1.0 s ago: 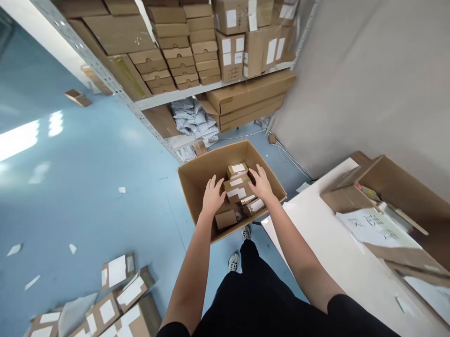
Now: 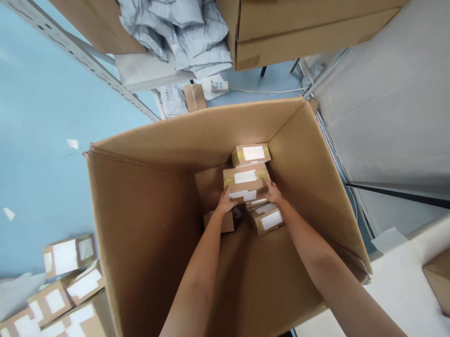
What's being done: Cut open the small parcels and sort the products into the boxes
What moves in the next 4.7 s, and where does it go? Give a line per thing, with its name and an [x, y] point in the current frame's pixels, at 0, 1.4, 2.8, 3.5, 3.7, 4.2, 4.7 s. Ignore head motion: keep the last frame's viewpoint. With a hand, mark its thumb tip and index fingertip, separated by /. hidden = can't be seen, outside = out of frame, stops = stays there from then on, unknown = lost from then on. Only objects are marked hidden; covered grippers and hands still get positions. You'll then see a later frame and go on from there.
small taped cardboard parcel: [246, 183] outside outside outside outside outside outside

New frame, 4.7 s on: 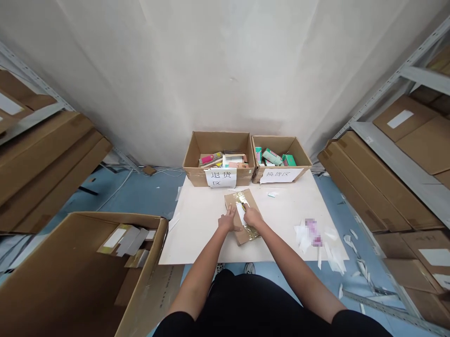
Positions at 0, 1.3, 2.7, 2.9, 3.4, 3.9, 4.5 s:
small taped cardboard parcel: [243, 215] [238, 214] [238, 214] [236, 211] [225, 211] [227, 212] [234, 214]
black and yellow utility knife: [243, 206] [263, 200] [272, 229] [263, 218] [246, 211] [259, 194] [264, 215]
left hand: [242, 232]/[236, 207] [243, 232]/[232, 215] [238, 221]/[232, 210] [224, 222]/[220, 212] [216, 218]/[210, 209] [236, 226]/[232, 217] [248, 228]/[239, 211]
right hand: [245, 215]/[244, 205] [259, 204]/[267, 197] [267, 225]/[269, 229] [254, 221]/[261, 220] [237, 215]/[246, 211] [250, 201]/[258, 197] [262, 212]/[262, 218]

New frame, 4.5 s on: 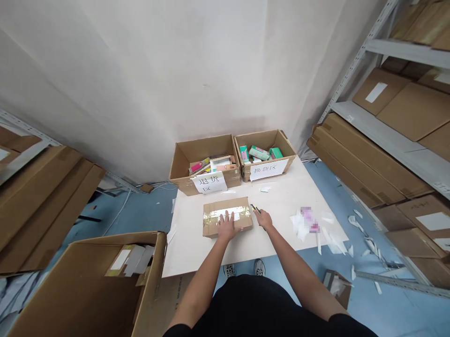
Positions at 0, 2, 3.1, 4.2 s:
small taped cardboard parcel: [227, 216] [225, 219] [213, 223] [216, 221]
black and yellow utility knife: [257, 212] [250, 217] [216, 213] [230, 243]
left hand: [243, 227]/[232, 212] [210, 220]/[208, 220] [210, 232]/[207, 211] [210, 230]/[206, 212]
right hand: [254, 209]/[256, 215] [246, 210]/[246, 214] [211, 215]/[214, 214] [228, 249]/[229, 246]

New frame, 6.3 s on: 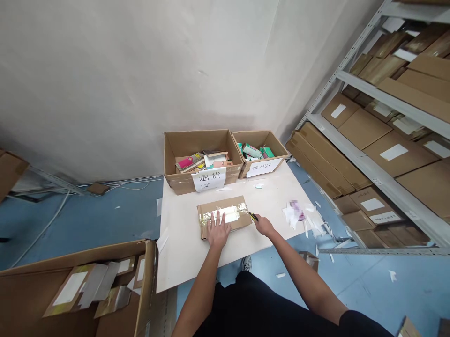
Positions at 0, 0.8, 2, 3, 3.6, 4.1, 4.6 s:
small taped cardboard parcel: [224, 217] [221, 212] [238, 218] [237, 218] [238, 218] [235, 220] [231, 221]
black and yellow utility knife: [254, 218] [249, 199] [264, 201] [263, 217] [270, 220] [272, 228] [261, 216]
left hand: [228, 224]/[224, 213] [221, 224]/[217, 220] [254, 228]/[244, 212] stops
right hand: [256, 221]/[255, 219] [240, 204]/[250, 200] [261, 204]/[264, 200] [267, 224]/[262, 214] [273, 224]/[271, 221] [273, 230]/[273, 230] unknown

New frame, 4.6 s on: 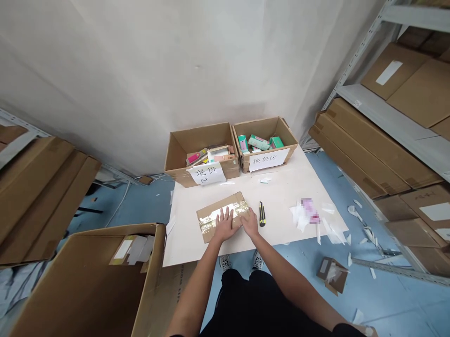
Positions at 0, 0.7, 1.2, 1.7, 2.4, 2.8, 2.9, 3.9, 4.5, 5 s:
small taped cardboard parcel: [224, 216] [224, 215] [217, 221] [217, 219] [217, 219] [218, 223] [221, 217] [221, 217] [220, 216] [212, 212]
green and white product box: hidden hidden hidden [205, 225] [205, 225] [205, 225] [205, 225] hidden [212, 212] [194, 209]
clear plastic padding: hidden hidden hidden [198, 221] [198, 221] [198, 221] [198, 221] [202, 218] [208, 221] [206, 222]
left hand: [237, 223]/[231, 209] [220, 208]/[215, 204] [208, 208]/[209, 214] [196, 213]/[194, 205] [210, 221]/[215, 229] [212, 252]/[216, 239] [215, 249]/[216, 240] [219, 245]/[216, 243] [218, 244]/[217, 239] [213, 236]/[209, 236]

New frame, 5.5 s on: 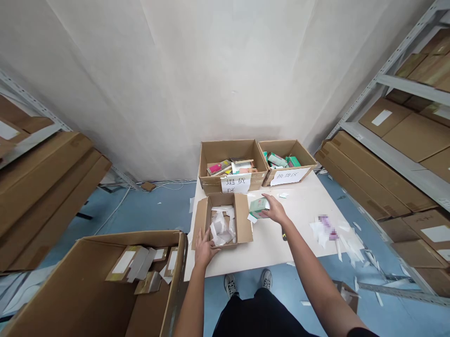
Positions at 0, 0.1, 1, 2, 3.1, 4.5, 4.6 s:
small taped cardboard parcel: [222, 221] [221, 221] [217, 229] stops
green and white product box: [258, 207] [257, 209] [264, 217] [266, 222] [275, 225] stops
pink bottle: hidden hidden hidden [261, 214] [279, 188] [277, 188] [272, 192]
left hand: [220, 249]/[214, 250] [220, 249]/[214, 250] [263, 217]/[260, 209] [262, 225]/[259, 211] [283, 185]/[263, 165] [283, 179]/[256, 157] [279, 181]/[252, 159]
right hand: [262, 210]/[260, 194] [262, 211]/[259, 196] [264, 220]/[259, 202] [261, 219]/[263, 214] [282, 203]/[277, 176] [277, 201]/[284, 173] [273, 204]/[279, 174]

